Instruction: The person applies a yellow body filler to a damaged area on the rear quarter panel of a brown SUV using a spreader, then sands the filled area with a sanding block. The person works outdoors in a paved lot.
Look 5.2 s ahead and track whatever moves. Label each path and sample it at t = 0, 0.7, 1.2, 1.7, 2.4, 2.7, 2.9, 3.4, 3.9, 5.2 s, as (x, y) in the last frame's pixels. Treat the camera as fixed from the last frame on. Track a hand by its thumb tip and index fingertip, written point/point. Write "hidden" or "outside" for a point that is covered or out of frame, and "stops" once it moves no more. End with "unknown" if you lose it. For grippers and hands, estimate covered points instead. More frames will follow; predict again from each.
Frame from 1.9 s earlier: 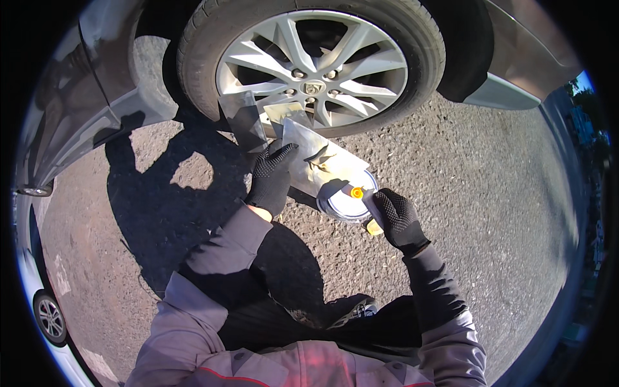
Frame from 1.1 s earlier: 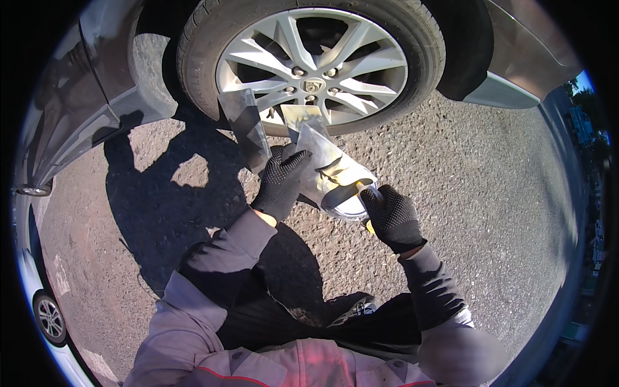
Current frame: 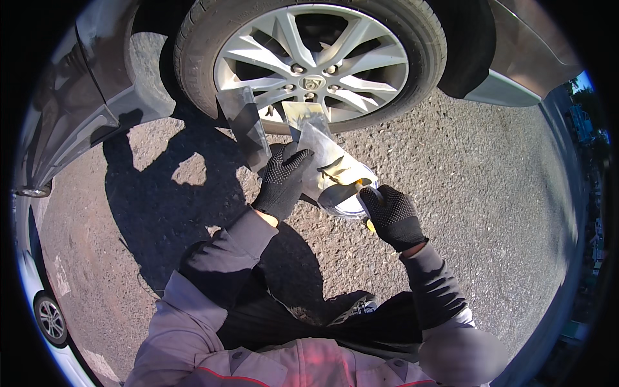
wide metal mixing blade with filler: (331, 167) (332, 167) (324, 165) (293, 150) (330, 222) (324, 224) (315, 262) hidden hidden hidden
small metal spreader: (306, 116) (306, 115) (305, 115) (255, 108) (337, 159) (391, 187) (405, 240) hidden hidden hidden
orange and white hardener tube: (366, 198) (363, 199) (361, 212) (350, 198) (345, 189) stops
left hand: (300, 169)/(313, 156) (302, 169)/(313, 156) (306, 164)/(308, 156) (270, 143)/(270, 139) (314, 186)/(317, 179) (302, 203)/(310, 199) (270, 231)/(292, 230) unknown
right hand: (364, 193)/(371, 202) (360, 196)/(368, 200) (353, 203)/(351, 194) (354, 193)/(353, 187) (371, 168)/(353, 170) (401, 191)/(393, 180) (422, 248)/(411, 231) unknown

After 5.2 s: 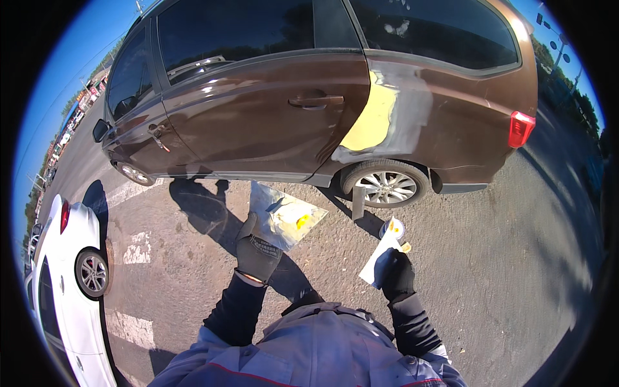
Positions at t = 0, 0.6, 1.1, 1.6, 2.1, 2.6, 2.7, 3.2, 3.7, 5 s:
wide metal mixing blade with filler: (283, 217) (291, 191) (397, 168) (416, 163) (405, 162) (422, 146) (418, 149) (415, 164) (404, 152) (412, 144)
small metal spreader: (380, 261) (359, 243) (400, 196) (471, 194) (449, 197) (420, 182) (459, 176) (482, 181) (455, 175) (476, 183)
left hand: (252, 216)/(270, 203) (267, 184)/(284, 178) (383, 179)/(392, 171) (392, 155)/(401, 149) (386, 160)/(386, 149) (406, 166)/(408, 148) (402, 164)/(400, 148) (403, 167)/(399, 148) (396, 171)/(386, 147) (401, 156)/(405, 138)
right hand: (395, 253)/(389, 258) (375, 239)/(371, 234) (401, 209)/(402, 188) (480, 206)/(480, 193) (455, 206)/(453, 190) (429, 202)/(428, 179) (455, 197)/(466, 175) (495, 195)/(492, 178) (454, 197)/(462, 175) (477, 194)/(481, 180)

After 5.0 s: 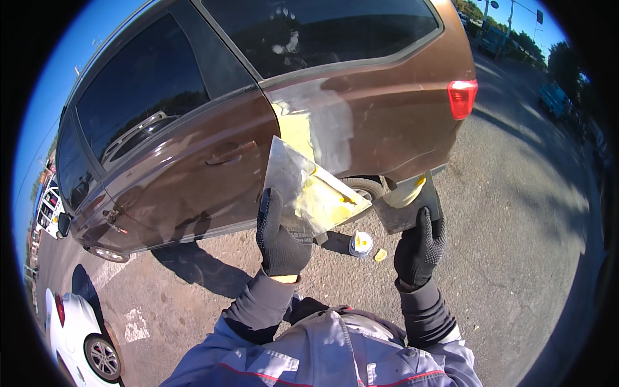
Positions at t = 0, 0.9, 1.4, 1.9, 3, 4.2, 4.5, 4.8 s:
wide metal mixing blade with filler: (309, 192) (295, 207) (327, 218) (328, 224) (306, 206) (300, 202) (317, 202) (294, 198)
small metal spreader: (408, 203) (371, 239) (370, 222) (393, 205) (325, 233) (327, 247) (335, 234) (378, 220)
left hand: (298, 213)/(302, 186) (265, 209)/(277, 195) (323, 240)/(319, 224) (308, 234)/(304, 217) (303, 247)/(283, 221) (297, 233)/(277, 213) (308, 239)/(297, 220) (299, 223)/(267, 202)
right hand: (412, 217)/(413, 197) (378, 237)/(373, 227) (384, 213)/(380, 205) (409, 215)/(401, 197) (344, 248)/(334, 225) (343, 255)/(328, 239) (349, 252)/(339, 228) (387, 231)/(388, 211)

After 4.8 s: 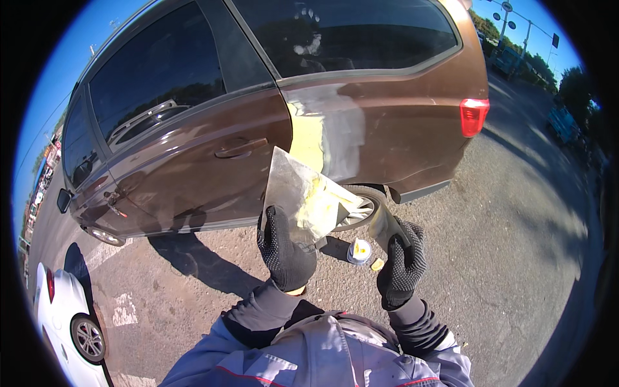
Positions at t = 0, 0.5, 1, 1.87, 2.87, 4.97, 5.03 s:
wide metal mixing blade with filler: (306, 198) (304, 204) (323, 203) (329, 213) (347, 253) (306, 216) (303, 216)
small metal spreader: (386, 227) (383, 229) (380, 222) (421, 212) (372, 255) (358, 219) (347, 220)
left hand: (308, 224)/(278, 199) (301, 223)/(278, 198) (312, 238)/(296, 216) (305, 216)/(307, 198) (350, 229)/(368, 231) (288, 218)/(286, 200) (285, 219)/(282, 199)
right hand: (393, 239)/(396, 220) (387, 238)/(386, 220) (374, 252)/(374, 230) (430, 227)/(429, 210) (389, 241)/(383, 233) (363, 243)/(369, 226) (346, 242)/(347, 230)

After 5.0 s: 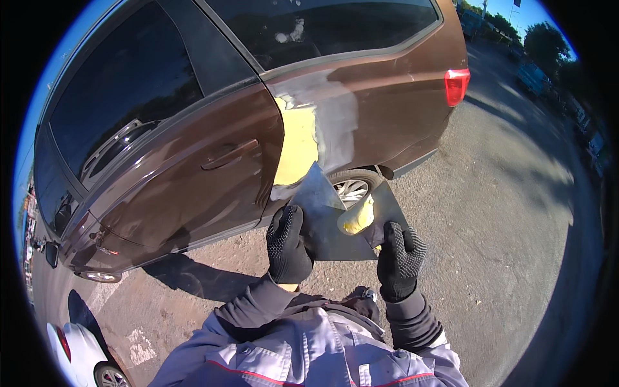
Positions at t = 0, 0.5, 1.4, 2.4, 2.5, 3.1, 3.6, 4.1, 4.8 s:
wide metal mixing blade with filler: (327, 219) (333, 184) (390, 185) (415, 185) (412, 183) (389, 185) (394, 168) (393, 163) (389, 167)
small metal spreader: (375, 215) (359, 195) (456, 179) (437, 201) (427, 212) (434, 216) (417, 209) (456, 182) (430, 191)
left hand: (307, 226)/(301, 206) (319, 210)/(311, 197) (378, 196)/(363, 179) (399, 208)/(392, 194) (397, 212)/(394, 193) (360, 187)/(365, 177) (381, 194)/(374, 187) (383, 188)/(376, 171) (384, 183)/(360, 163)
right hand: (378, 237)/(378, 225) (369, 233)/(366, 208) (464, 189)/(458, 182) (441, 217)/(446, 194) (432, 227)/(434, 206) (445, 213)/(437, 199) (429, 220)/(429, 197) (457, 192)/(457, 178) (444, 183)/(436, 178)

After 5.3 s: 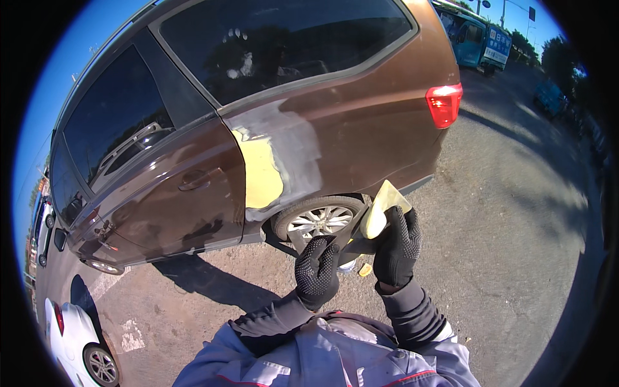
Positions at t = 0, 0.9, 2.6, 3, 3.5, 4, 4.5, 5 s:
wide metal mixing blade with filler: (345, 235) (297, 226) (318, 240) (287, 218) (319, 217) (323, 231) (316, 228) (347, 252)
small metal spreader: (381, 215) (336, 249) (366, 219) (345, 228) (340, 234) (374, 214) (369, 225) (364, 244)
left hand: (331, 248)/(332, 243) (272, 228)/(281, 217) (279, 229)/(295, 216) (281, 241)/(268, 226) (292, 245)/(284, 227) (278, 221)/(290, 210) (283, 215)/(297, 207) (341, 245)/(352, 236)
right hand: (395, 213)/(389, 202) (350, 255)/(345, 245) (371, 241)/(371, 224) (354, 249)/(349, 228) (347, 258)/(344, 233) (381, 232)/(381, 217) (374, 242)/(370, 224) (373, 228)/(364, 224)

